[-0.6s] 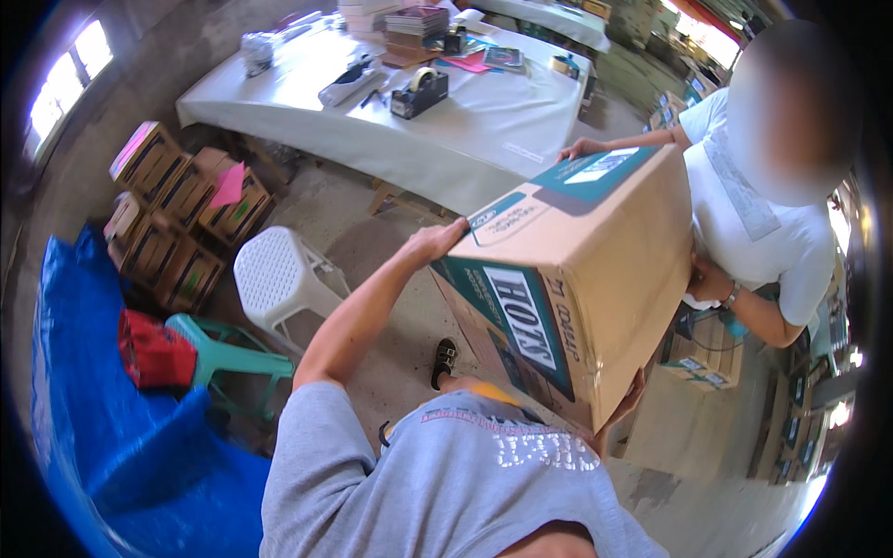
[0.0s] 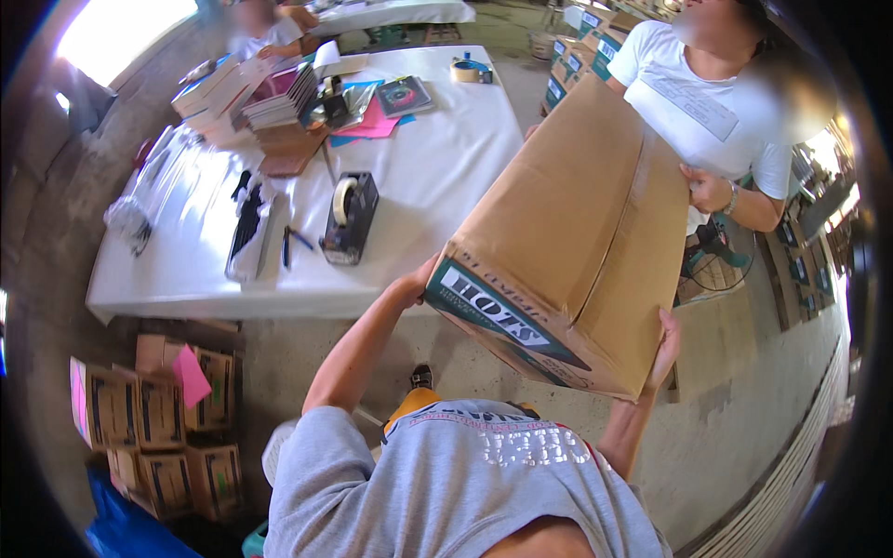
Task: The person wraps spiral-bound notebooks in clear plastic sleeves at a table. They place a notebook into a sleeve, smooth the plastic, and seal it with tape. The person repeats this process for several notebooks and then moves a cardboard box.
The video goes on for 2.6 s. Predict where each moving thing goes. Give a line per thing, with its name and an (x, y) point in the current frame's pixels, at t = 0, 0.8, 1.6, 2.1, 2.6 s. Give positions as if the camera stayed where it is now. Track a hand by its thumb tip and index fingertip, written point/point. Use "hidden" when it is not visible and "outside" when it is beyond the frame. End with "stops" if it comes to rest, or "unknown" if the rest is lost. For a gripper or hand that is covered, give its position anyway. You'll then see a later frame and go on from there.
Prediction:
large HOTS cardboard box: (569, 244) (480, 187) (471, 171) (497, 158) (497, 158)
left hand: (454, 261)/(457, 272) (359, 204)/(371, 176) (328, 115)/(317, 98) (262, 446)/(245, 445) (226, 364)/(212, 359)
right hand: (664, 312)/(647, 295) (593, 185)/(594, 152) (567, 212)/(600, 195) (393, 350)/(383, 346) (305, 240)/(303, 223)

